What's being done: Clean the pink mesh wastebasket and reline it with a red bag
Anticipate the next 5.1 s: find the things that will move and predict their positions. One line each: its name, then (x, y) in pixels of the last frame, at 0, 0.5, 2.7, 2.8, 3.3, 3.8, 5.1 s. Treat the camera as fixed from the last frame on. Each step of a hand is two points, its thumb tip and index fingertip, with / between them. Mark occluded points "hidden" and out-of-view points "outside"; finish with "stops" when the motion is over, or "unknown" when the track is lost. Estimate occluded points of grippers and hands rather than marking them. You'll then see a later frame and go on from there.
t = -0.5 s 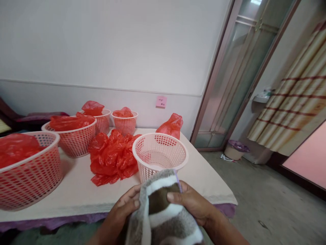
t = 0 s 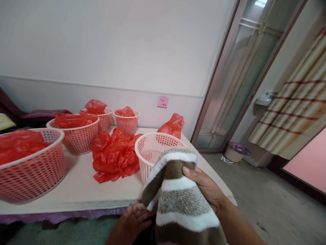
brown, grey and white striped towel: (178, 199) (169, 198) (143, 201) (148, 202) (147, 205) (143, 206) (170, 202)
right hand: (181, 170)/(170, 163) (183, 166)/(177, 156) (179, 201)/(173, 201) (182, 199)/(171, 191) (180, 186)/(170, 182) (176, 200)/(169, 187) (170, 240)/(182, 213)

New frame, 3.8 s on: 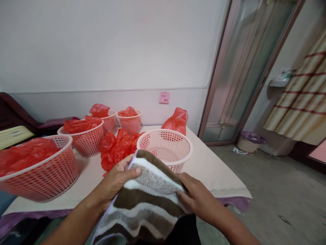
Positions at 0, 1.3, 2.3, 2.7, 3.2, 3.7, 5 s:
brown, grey and white striped towel: (143, 201) (168, 197) (141, 199) (145, 206) outside (145, 238) (129, 218)
left hand: (145, 169)/(145, 155) (161, 158)/(157, 155) (144, 173)/(138, 163) (149, 187)/(142, 173) (150, 223)/(146, 196) (142, 227)/(140, 198) (127, 206)/(123, 188)
right hand: (178, 194)/(170, 182) (171, 232)/(182, 207) (141, 224)/(151, 198) (150, 222)/(151, 205) (162, 220)/(166, 206) (157, 213)/(157, 207) outside

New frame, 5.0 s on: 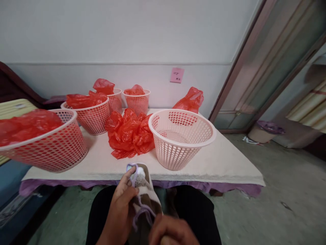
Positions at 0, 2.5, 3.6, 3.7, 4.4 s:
brown, grey and white striped towel: (144, 199) (143, 206) (165, 207) (164, 208) (158, 204)
left hand: (140, 186)/(134, 167) (135, 205)/(133, 189) (145, 212)/(151, 199) (145, 210)/(149, 196) (138, 194)/(134, 182)
right hand: (153, 237)/outside (163, 213)/(160, 213) (181, 197)/(174, 191) (182, 195)/(174, 188) (181, 190)/(178, 180)

